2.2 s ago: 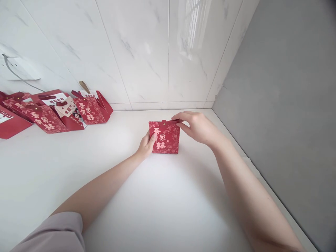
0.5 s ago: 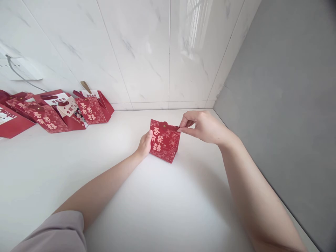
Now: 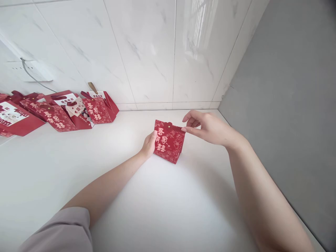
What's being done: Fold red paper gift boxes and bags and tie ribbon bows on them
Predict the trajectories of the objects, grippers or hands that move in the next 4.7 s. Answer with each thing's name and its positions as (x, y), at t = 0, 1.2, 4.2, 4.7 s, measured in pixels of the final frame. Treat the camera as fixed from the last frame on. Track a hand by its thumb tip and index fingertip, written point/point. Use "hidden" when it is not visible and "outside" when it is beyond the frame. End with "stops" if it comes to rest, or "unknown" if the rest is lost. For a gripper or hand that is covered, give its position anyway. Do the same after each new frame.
red floral gift bag with gold characters: (169, 142) (142, 181) (1, 149) (1, 149)
red window gift bag with white couple card: hidden outside outside (130, 140)
left hand: (155, 130)/(165, 134) (136, 198)/(136, 182) outside (133, 153)/(137, 140)
right hand: (185, 130)/(185, 127) (184, 136)/(184, 138) (182, 139)/(182, 142) (181, 138)/(181, 130)

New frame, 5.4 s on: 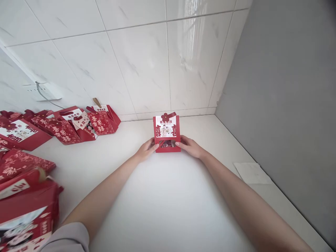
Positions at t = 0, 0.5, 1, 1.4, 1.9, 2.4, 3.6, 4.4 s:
red window gift bag with white couple card: (167, 134) (167, 134) (167, 134) (164, 135) (165, 136) (168, 134) (161, 133) (168, 144)
left hand: (159, 144)/(161, 138) (158, 144)/(160, 137) (158, 144)/(161, 138) (152, 137)/(153, 131) (153, 139)/(157, 135) (159, 149)/(162, 136) (160, 148)/(155, 130) (166, 161)/(163, 136)
right hand: (177, 143)/(174, 137) (177, 143)/(174, 136) (177, 143)/(174, 137) (175, 153)/(175, 131) (177, 148)/(173, 141) (179, 148)/(176, 132) (175, 147)/(168, 141) (170, 157)/(172, 131)

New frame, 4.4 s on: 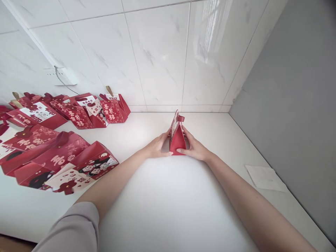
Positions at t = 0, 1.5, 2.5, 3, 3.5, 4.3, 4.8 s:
red window gift bag with white couple card: (177, 137) (180, 136) (184, 130) (180, 127) (179, 125) (181, 127) (183, 133)
red cartoon couple box with cream tag: (90, 166) (156, 132) (168, 107) stops
pinkish red patterned gift bag: (63, 154) (141, 124) (143, 113) stops
red triangular gift box with flower handle: (34, 175) (125, 124) (128, 121) stops
red triangular gift box with small window: (29, 160) (95, 127) (107, 121) stops
left hand: (174, 154)/(173, 128) (137, 139)/(129, 131) (185, 138)/(181, 122) (177, 131)/(182, 123) (171, 126)/(179, 124) (175, 129)/(175, 123) (183, 140)/(180, 130)
right hand: (179, 150)/(183, 125) (180, 148)/(187, 124) (186, 139)/(189, 121) (187, 139)/(187, 122) (188, 135)/(189, 121) (187, 137)/(187, 126) (186, 133)/(184, 121)

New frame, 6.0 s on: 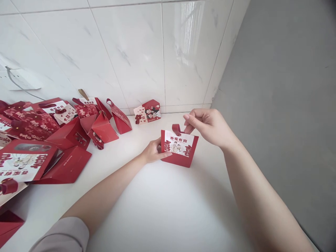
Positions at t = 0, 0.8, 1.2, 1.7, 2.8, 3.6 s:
right hand: (184, 117)/(187, 128) (187, 134)/(174, 125) (187, 131)/(182, 126) (184, 134)/(178, 135) (185, 129)/(178, 135) (186, 131)/(174, 124)

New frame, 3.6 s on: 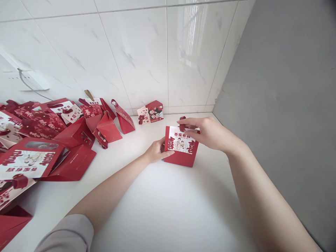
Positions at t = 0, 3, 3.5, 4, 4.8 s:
red window gift bag with white couple card: (181, 146) (166, 131) (158, 128) (167, 128) (162, 126)
left hand: (174, 152)/(174, 141) (155, 129)/(160, 129) (153, 130)/(164, 131) unknown

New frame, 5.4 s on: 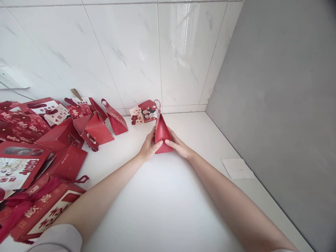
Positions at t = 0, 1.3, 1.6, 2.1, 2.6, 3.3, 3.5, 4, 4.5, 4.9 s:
red window gift bag with white couple card: (163, 135) (163, 138) (164, 135) (170, 131) (168, 131) (171, 129) (171, 129) (171, 130) (171, 129) (169, 131)
small red box with ribbon bow: (45, 209) hidden (144, 141) stops
red window gift bag with white couple card: (67, 164) (67, 164) (77, 156) (120, 157) (119, 156) (123, 158) (116, 162) (113, 164) (90, 147) (81, 147)
right hand: (165, 141)/(166, 125) (164, 146)/(167, 129) (166, 142)/(170, 127) (171, 134)/(176, 125) (170, 136)/(174, 126) (174, 132)/(173, 127) (174, 132)/(172, 127) (173, 132)/(173, 126) (173, 132)/(172, 126) (170, 137)/(173, 125)

